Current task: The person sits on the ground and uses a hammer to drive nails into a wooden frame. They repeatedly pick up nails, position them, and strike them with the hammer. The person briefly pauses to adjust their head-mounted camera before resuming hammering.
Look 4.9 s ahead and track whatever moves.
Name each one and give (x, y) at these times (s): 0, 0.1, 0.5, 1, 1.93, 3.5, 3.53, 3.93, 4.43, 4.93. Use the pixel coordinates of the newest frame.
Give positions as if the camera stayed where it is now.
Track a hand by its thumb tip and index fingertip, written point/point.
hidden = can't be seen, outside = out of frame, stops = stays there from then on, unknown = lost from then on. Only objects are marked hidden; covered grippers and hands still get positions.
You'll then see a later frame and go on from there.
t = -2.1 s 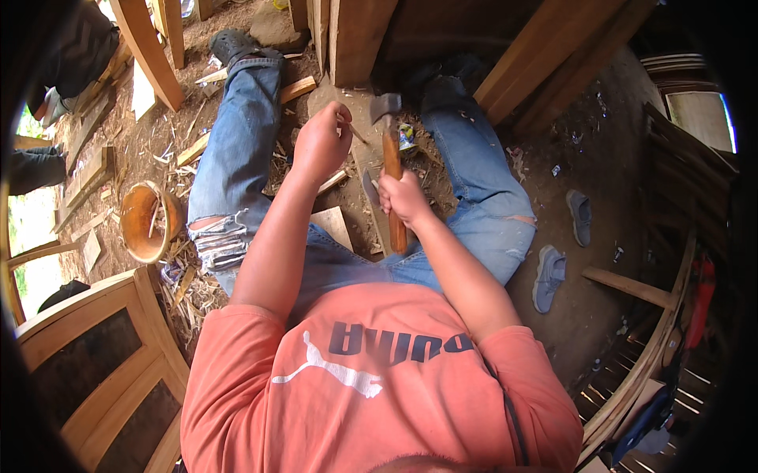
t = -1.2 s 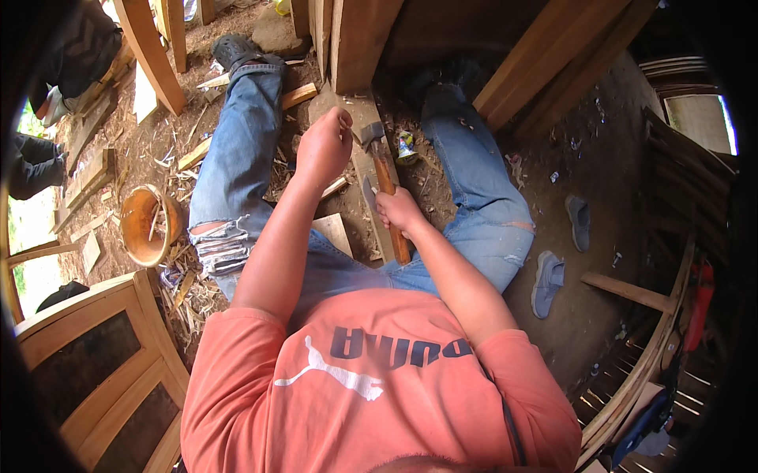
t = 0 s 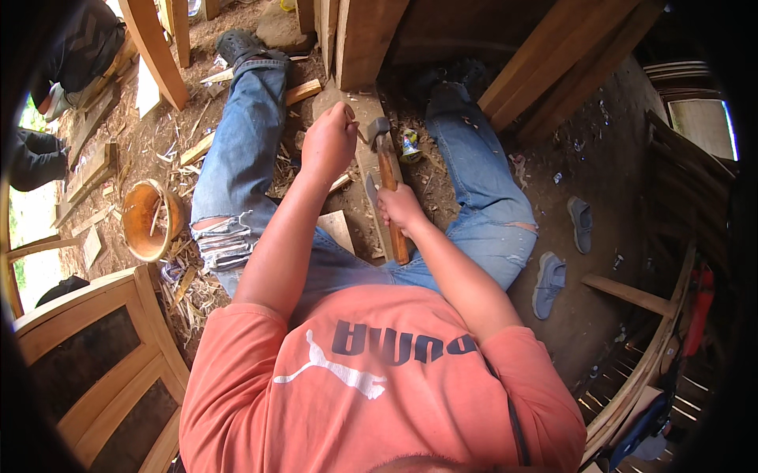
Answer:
hatchet with wooden handle: (388, 180) (393, 169) (385, 177) (384, 175) (383, 175) (404, 194) (404, 194) (404, 194) (404, 194) (414, 193)
thin wooden stick: (358, 132) (357, 130) (360, 132) (359, 129) (357, 129) (396, 161) (395, 161) (396, 138) (382, 125) (375, 124)
left hand: (354, 124)/(347, 119) (355, 122)/(346, 118) (357, 121)/(347, 119) (357, 120)/(345, 118) (353, 117)/(340, 116) (337, 135)/(339, 139) (337, 135)/(338, 138) (362, 145)/(363, 135) (381, 159)/(382, 152) (375, 143)/(375, 140)
right hand: (378, 193)/(382, 199) (382, 184)/(385, 190) (375, 190)/(378, 196) (374, 187)/(377, 193) (374, 186)/(377, 191) (456, 191)/(461, 184) (456, 191)/(461, 183) (439, 182)/(448, 177) (379, 189)/(392, 173) (405, 202)/(419, 177)

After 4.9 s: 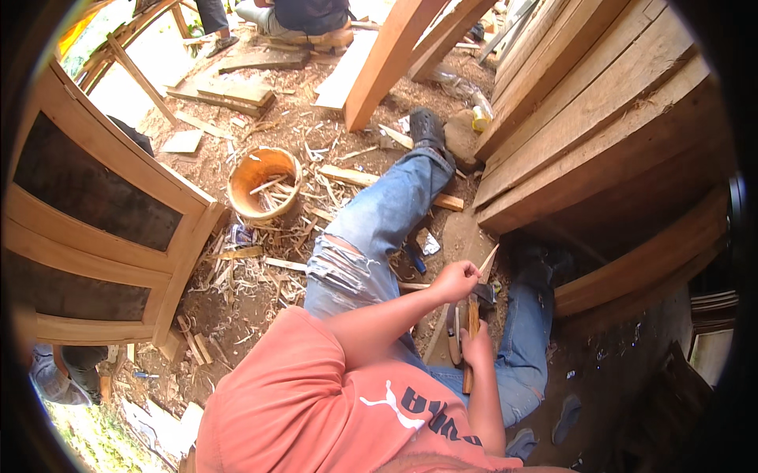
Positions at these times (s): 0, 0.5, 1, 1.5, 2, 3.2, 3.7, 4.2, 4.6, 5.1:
hatchet with wooden handle: (473, 329) (471, 323) (469, 322) (476, 324) (497, 307) (494, 298) (487, 298) (483, 298) (491, 300) (491, 300)
thin wooden stick: (484, 265) (470, 266) (472, 258) (473, 248) (476, 256) (478, 257) (475, 255) (474, 252) (478, 261) (480, 261)
left hand: (477, 279)/(476, 275) (475, 294)/(471, 281) (484, 267)/(481, 262) (466, 240)/(463, 236) (472, 245)/(471, 241) (476, 251)/(474, 249) (474, 252)/(470, 250) (474, 246)/(471, 245) (478, 252)/(476, 249) (479, 252)/(477, 249)
right hand: (462, 331)/(481, 320) (461, 327)/(475, 317) (459, 326)/(470, 317) (468, 321)/(468, 318) (496, 307)/(487, 298) (497, 298)/(487, 281) (489, 295)/(481, 280) (484, 292)/(479, 276) (494, 296)/(484, 284) (494, 294)/(484, 281)

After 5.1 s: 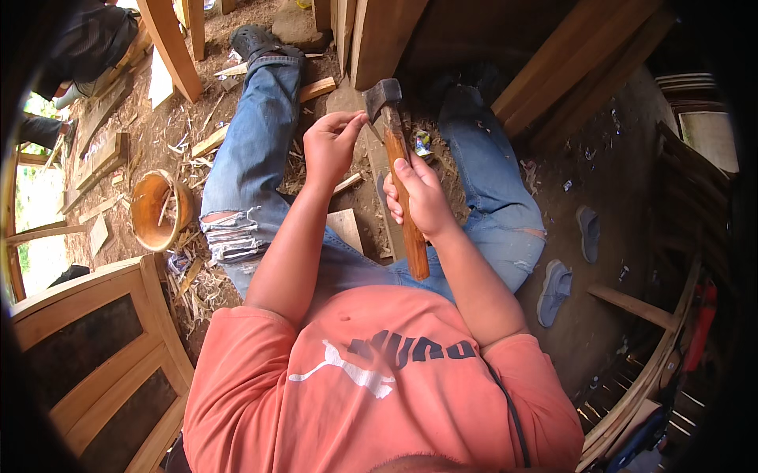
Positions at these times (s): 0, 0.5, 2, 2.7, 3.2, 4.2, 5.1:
hatchet with wooden handle: (400, 166) (406, 169) (411, 174) (415, 173) (410, 175) (408, 167) (412, 168)
left hand: (363, 119)/(360, 118) (370, 123)/(368, 120) (376, 115)/(374, 113) (380, 120)/(379, 113) (373, 118)/(371, 118) (368, 113)/(366, 118) (367, 116)/(366, 119)
right hand: (399, 158)/(383, 147) (406, 163)/(390, 158) (409, 166)/(397, 170) (418, 164)/(403, 171) (413, 167)/(398, 172) (407, 163)/(391, 159) (413, 163)/(400, 168)

